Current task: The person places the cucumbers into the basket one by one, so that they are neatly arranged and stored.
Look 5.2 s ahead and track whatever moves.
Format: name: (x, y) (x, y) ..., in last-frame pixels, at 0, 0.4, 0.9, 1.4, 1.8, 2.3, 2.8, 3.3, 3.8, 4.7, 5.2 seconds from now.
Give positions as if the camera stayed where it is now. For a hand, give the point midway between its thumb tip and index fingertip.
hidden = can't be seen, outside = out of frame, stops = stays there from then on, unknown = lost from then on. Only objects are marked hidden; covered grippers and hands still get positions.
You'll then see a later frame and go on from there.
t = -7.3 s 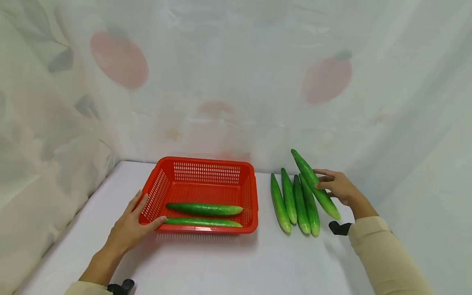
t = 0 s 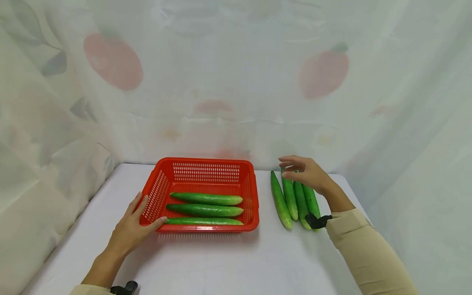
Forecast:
green cucumber: (311, 201) (311, 201) (311, 201) (311, 201) (311, 201) (311, 201) (311, 201) (311, 201) (312, 202) (314, 195) (311, 190)
right hand: (277, 168) (291, 168) (305, 172) (311, 178) (311, 183) (308, 186) (306, 190) (306, 193) (307, 194) (308, 187) (306, 182)

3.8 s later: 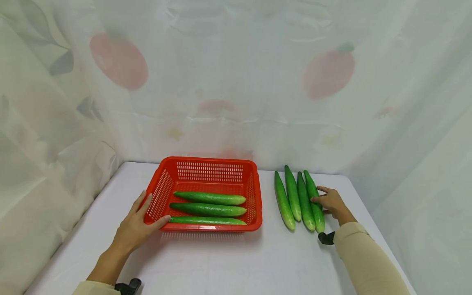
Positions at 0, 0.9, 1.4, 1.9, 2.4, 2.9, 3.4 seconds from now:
green cucumber: (316, 202) (317, 196) (314, 191) (310, 185) (304, 177) (292, 170) (277, 163)
right hand: (310, 194) (312, 188) (310, 183) (306, 177) (299, 171) (287, 166) (271, 160)

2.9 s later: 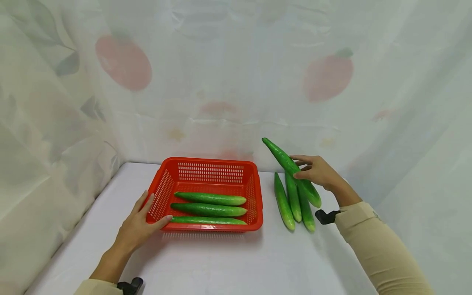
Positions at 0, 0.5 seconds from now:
green cucumber: (293, 171) (278, 164)
right hand: (287, 167) (272, 161)

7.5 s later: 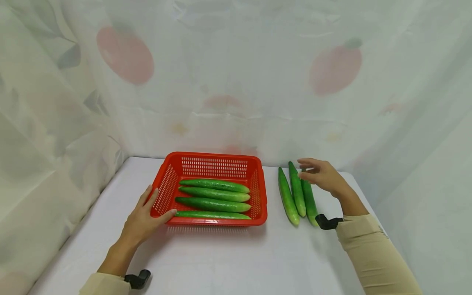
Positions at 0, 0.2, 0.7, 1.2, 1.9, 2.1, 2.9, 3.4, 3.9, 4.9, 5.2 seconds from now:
green cucumber: (309, 198) (309, 198) (309, 198) (309, 198) (310, 198) (310, 199) (310, 198) (313, 199) (317, 198) (315, 182) (311, 176)
right hand: (294, 168) (300, 169) (306, 172) (307, 178) (305, 186) (304, 187) (305, 190) (309, 191) (312, 189) (309, 174) (305, 169)

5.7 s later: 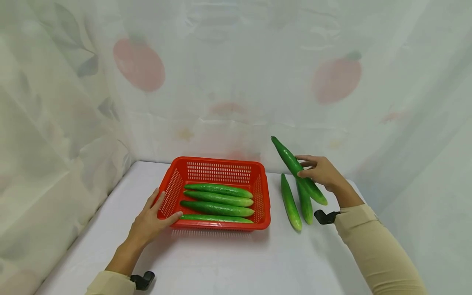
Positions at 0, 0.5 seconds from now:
green cucumber: (299, 170) (281, 162)
right hand: (292, 166) (275, 159)

